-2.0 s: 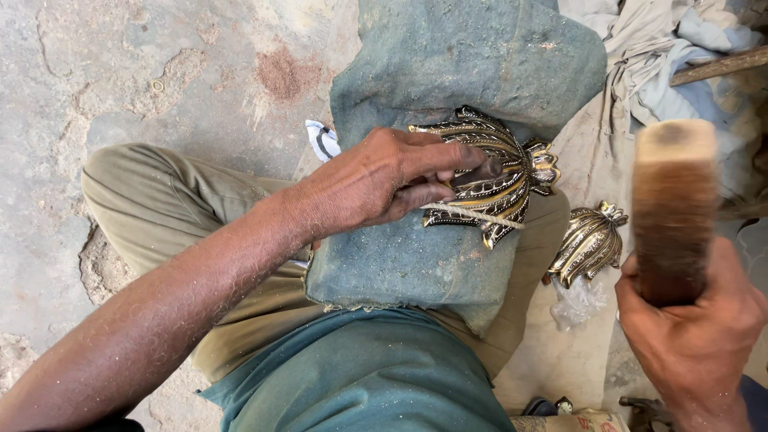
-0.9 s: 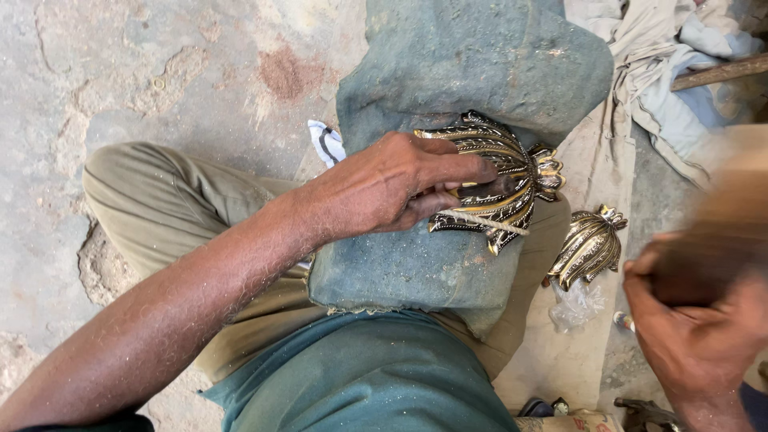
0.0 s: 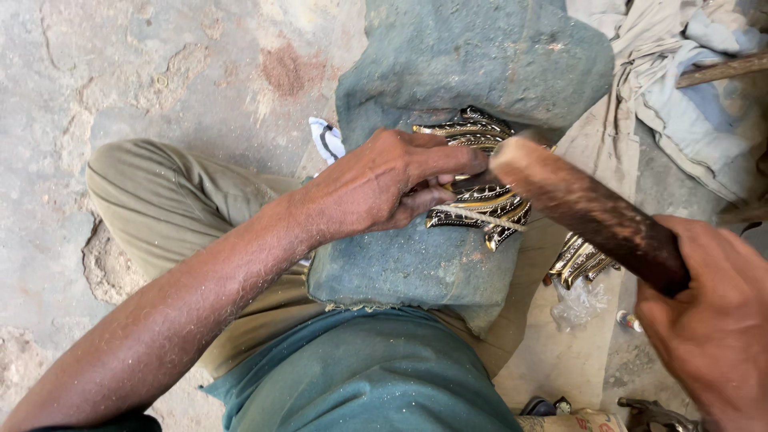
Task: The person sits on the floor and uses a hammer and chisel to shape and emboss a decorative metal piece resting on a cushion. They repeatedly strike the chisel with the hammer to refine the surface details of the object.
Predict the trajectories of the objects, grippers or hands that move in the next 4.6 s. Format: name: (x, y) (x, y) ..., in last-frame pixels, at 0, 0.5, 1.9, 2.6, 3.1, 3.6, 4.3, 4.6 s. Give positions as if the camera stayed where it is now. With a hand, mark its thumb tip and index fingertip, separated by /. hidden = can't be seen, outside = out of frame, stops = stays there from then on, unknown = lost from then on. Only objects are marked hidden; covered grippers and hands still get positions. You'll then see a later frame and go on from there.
flat wooden mallet stick: (594, 218) (673, 210) (734, 271) (648, 214) (539, 234) (658, 199) (619, 73) (604, 66)
small dark metal chisel: (473, 179) (483, 168) (476, 190) (426, 150) (418, 145) (479, 128) (482, 125) (481, 121)
left hand: (450, 203)/(486, 163) (451, 199)/(486, 158) (445, 204)/(489, 172) (407, 163)/(433, 140) (418, 177)/(421, 140) (468, 164)/(492, 108) (464, 169)/(485, 112) (465, 163)/(488, 105)
right hand: (639, 269)/(663, 243) (636, 260)/(646, 227) (637, 274)/(667, 269) (563, 258)/(581, 244) (508, 262)/(518, 240) (596, 249)/(625, 223) (610, 172)/(624, 122) (604, 159)/(618, 130)

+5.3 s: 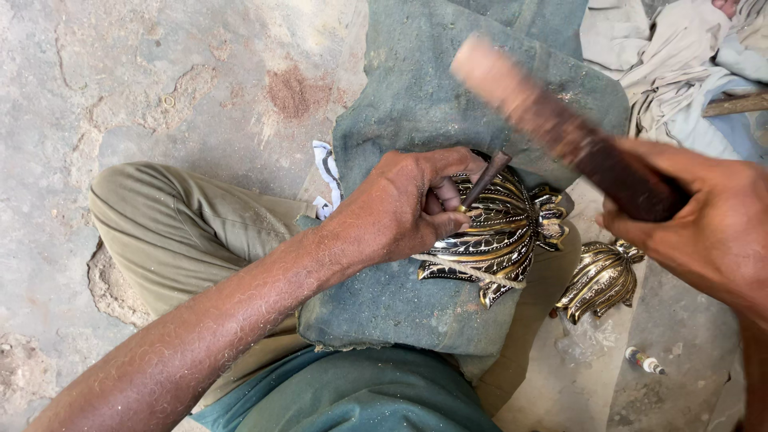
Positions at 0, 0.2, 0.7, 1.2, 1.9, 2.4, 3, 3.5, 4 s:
flat wooden mallet stick: (574, 134) (570, 162) (689, 129) (592, 171) (660, 135) (678, 140) (631, 145) (712, 163) (726, 227)
right hand: (607, 221)/(607, 159) (609, 235)/(602, 171) (631, 219)/(659, 207) (614, 248)/(609, 187) (626, 237)/(650, 223) (618, 228)/(637, 206) (634, 245)/(656, 229) (632, 240)/(660, 226) (655, 244)/(703, 185)

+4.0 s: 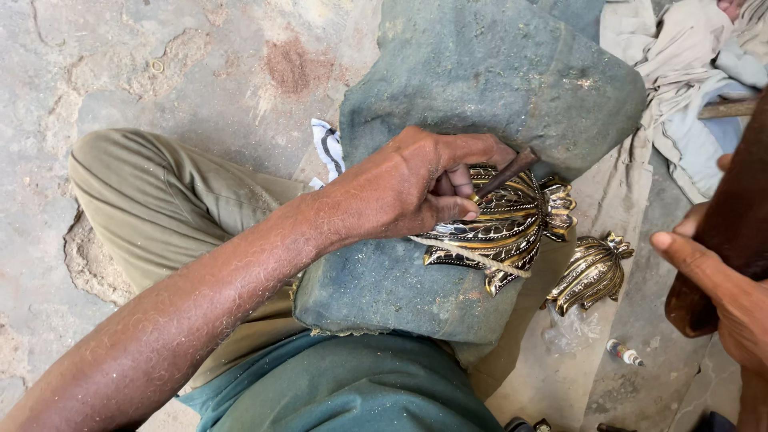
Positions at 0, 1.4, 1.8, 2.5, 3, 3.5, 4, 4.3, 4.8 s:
flat wooden mallet stick: (734, 222) (755, 150) (656, 197) (597, 274) (592, 263) (623, 230) (701, 125) (365, 105) (459, 167)
small dark metal chisel: (504, 175) (495, 172) (495, 185) (343, 206) (393, 220) (432, 202) (434, 198) (435, 206) (433, 213)
left hand: (473, 214)/(512, 161) (474, 212)/(501, 159) (479, 222)/(513, 174) (371, 246)/(353, 222) (417, 258)/(410, 235) (453, 228)/(428, 210) (453, 229)/(435, 198) (454, 230)/(428, 213) (452, 234)/(419, 231)
right hand: (662, 238)/(712, 180) (681, 268)/(705, 260) (659, 280)/(698, 239) (540, 267)/(559, 266) (543, 267)/(560, 263) (528, 282)/(542, 279) (699, 225)/(741, 204) (578, 175)/(574, 124) (635, 243)/(644, 200)

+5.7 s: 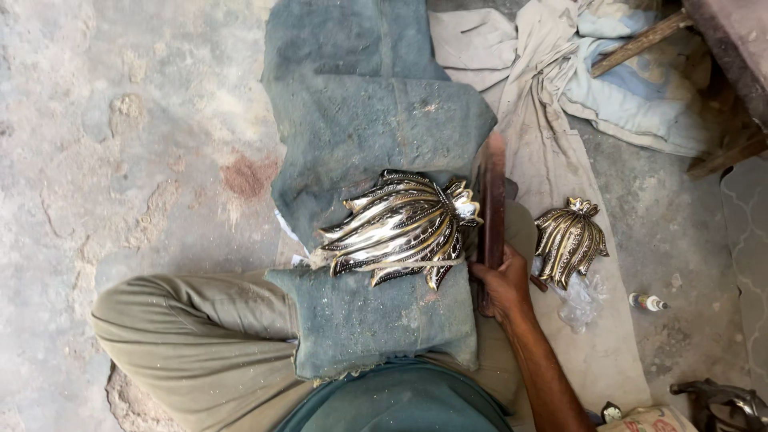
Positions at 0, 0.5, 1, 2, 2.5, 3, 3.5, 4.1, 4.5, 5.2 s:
flat wooden mallet stick: (491, 216) (486, 220) (487, 220) (490, 219) (497, 223) (571, 199) (525, 88) (488, 98) (460, 132) (476, 119)
small dark metal chisel: hidden hidden hidden (346, 305) (372, 187) (388, 182) (385, 181) (393, 181) stops
left hand: (379, 342)/(382, 340) (370, 377)/(377, 369) (361, 393)/(370, 379) (328, 326)/(347, 299) (381, 221)/(378, 190) (387, 218)/(390, 175) (385, 219)/(385, 171) (388, 221)/(391, 172) (390, 223)/(397, 170) (389, 223)/(398, 170)
right hand: (475, 265)/(479, 245) (470, 263)/(472, 247) (471, 263)/(473, 244) (469, 264)/(471, 248) (474, 263)/(477, 245) (504, 252)/(523, 207) (534, 188)/(536, 165) (508, 171)/(499, 141) (523, 190)/(498, 155) (513, 201)/(505, 174)

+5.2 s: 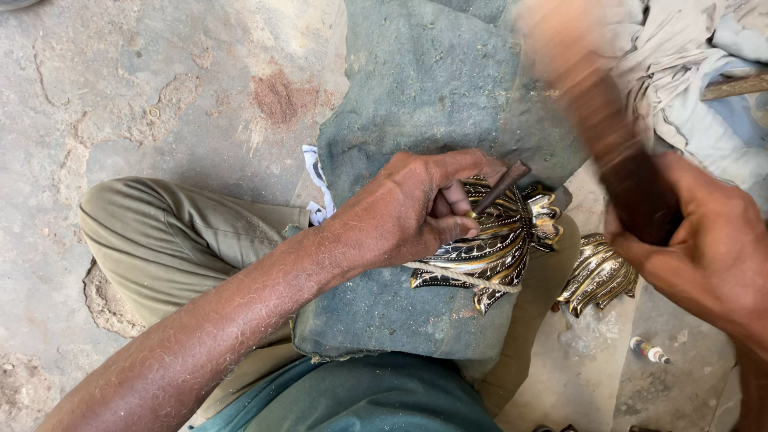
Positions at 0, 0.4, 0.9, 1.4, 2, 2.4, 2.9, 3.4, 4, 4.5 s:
flat wooden mallet stick: (606, 126) (693, 140) (683, 143) (630, 187) (723, 176) (713, 156) (715, 183) (623, 180) (714, 168) (625, 180)
right hand: (610, 238)/(614, 204) (613, 215)/(645, 166) (659, 243)/(673, 230) (644, 264)/(649, 226) (657, 254)/(671, 221) (647, 254)/(664, 220) (648, 249)/(670, 204) (640, 255)/(643, 219) (645, 241)/(660, 206) (654, 251)/(657, 220)

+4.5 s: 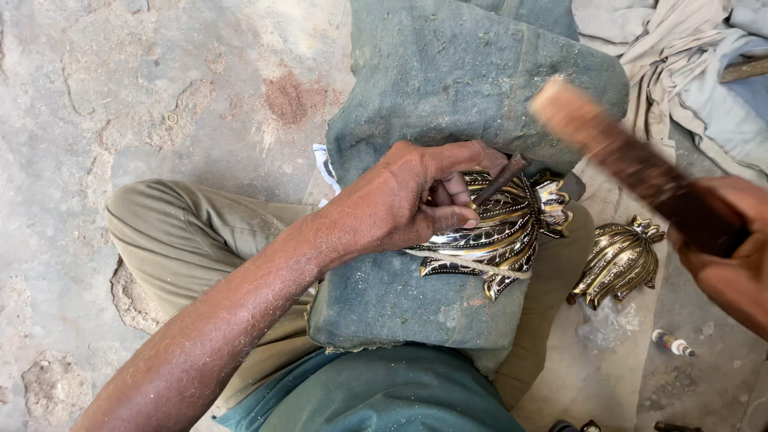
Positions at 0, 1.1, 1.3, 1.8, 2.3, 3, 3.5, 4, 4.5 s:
flat wooden mallet stick: (640, 170) (635, 167) (634, 166) (579, 211) (566, 231) (766, 159) (721, 142) (693, 171) (670, 174)
small dark metal chisel: (498, 181) (513, 180) (508, 181) (413, 164) (514, 168) (521, 175) (508, 171) (507, 179) (506, 180)
left hand: (478, 220)/(514, 162) (492, 216)/(523, 156) (488, 222)/(519, 165) (425, 210)/(415, 162) (495, 215)/(518, 161) (493, 218)/(527, 157) (486, 208)/(512, 150) (487, 216)/(512, 155) (484, 216)/(506, 161)

